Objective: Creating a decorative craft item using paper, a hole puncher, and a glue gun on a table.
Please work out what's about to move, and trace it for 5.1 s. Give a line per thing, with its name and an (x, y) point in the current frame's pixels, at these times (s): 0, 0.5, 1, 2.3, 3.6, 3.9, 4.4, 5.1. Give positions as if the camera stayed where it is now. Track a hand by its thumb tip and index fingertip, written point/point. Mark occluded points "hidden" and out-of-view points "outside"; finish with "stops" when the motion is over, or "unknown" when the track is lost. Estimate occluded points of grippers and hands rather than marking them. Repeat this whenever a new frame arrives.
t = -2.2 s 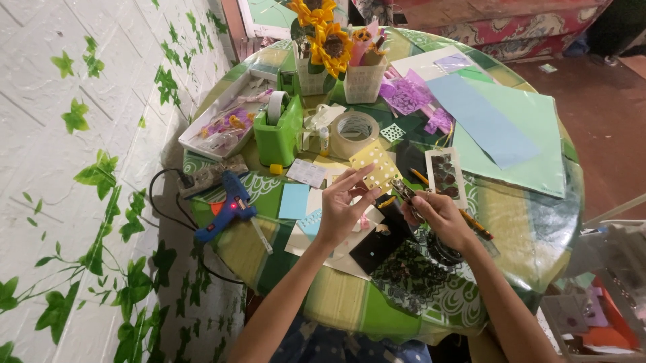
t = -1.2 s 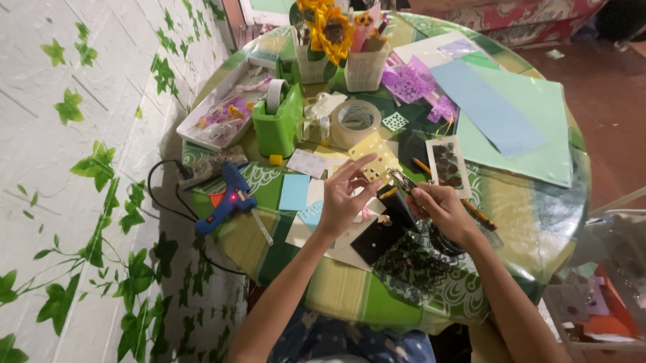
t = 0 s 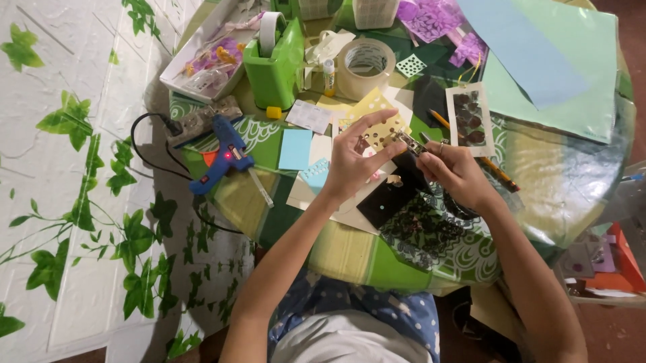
yellow perforated paper card: (380, 121) (377, 121) (382, 116) (398, 127) (393, 128) (386, 131) (372, 128) (377, 134)
metal hole puncher: (414, 146) (414, 144) (418, 141) (416, 148) (422, 141) (427, 137) (427, 131) (421, 136)
left hand: (403, 150)/(394, 111) (400, 146)/(393, 113) (390, 138)/(382, 115) (387, 146)/(399, 112) (388, 152)/(399, 108) (387, 139)/(388, 109) (378, 129)/(368, 117) (386, 131)/(386, 124)
right hand: (421, 151)/(426, 180) (422, 151)/(429, 179) (424, 146)/(418, 172) (423, 153)/(416, 169) (428, 146)/(416, 166) (435, 143)/(424, 158) (434, 144)/(436, 140) (427, 142)/(438, 137)

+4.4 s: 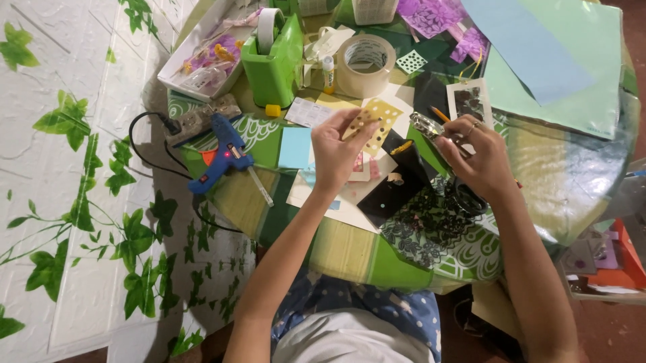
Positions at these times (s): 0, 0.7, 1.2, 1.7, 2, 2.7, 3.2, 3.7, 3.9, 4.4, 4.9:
yellow perforated paper card: (372, 125) (378, 131) (379, 131) (380, 135) (381, 130) (377, 136) (382, 138) (384, 136) (390, 125) stops
metal hole puncher: (429, 128) (422, 133) (419, 134) (418, 141) (422, 142) (417, 146) (417, 150) (419, 147) (426, 141) (418, 144) (414, 143)
left hand: (379, 127)/(369, 114) (387, 128)/(387, 121) (389, 129)/(390, 124) (391, 135)/(396, 126) (386, 137)/(389, 113) (388, 145)/(392, 109) (393, 153)/(401, 115) (396, 148)/(397, 107) (393, 140)/(384, 107) stops
right hand: (436, 141)/(438, 137) (429, 139)/(440, 134) (426, 140)/(438, 134) (420, 146)/(432, 142) (424, 148)/(425, 146) (426, 149)/(421, 152) (424, 154)/(419, 164) (428, 154)/(423, 163) (433, 145)/(428, 161) (427, 146)/(418, 160) (423, 145)/(417, 165)

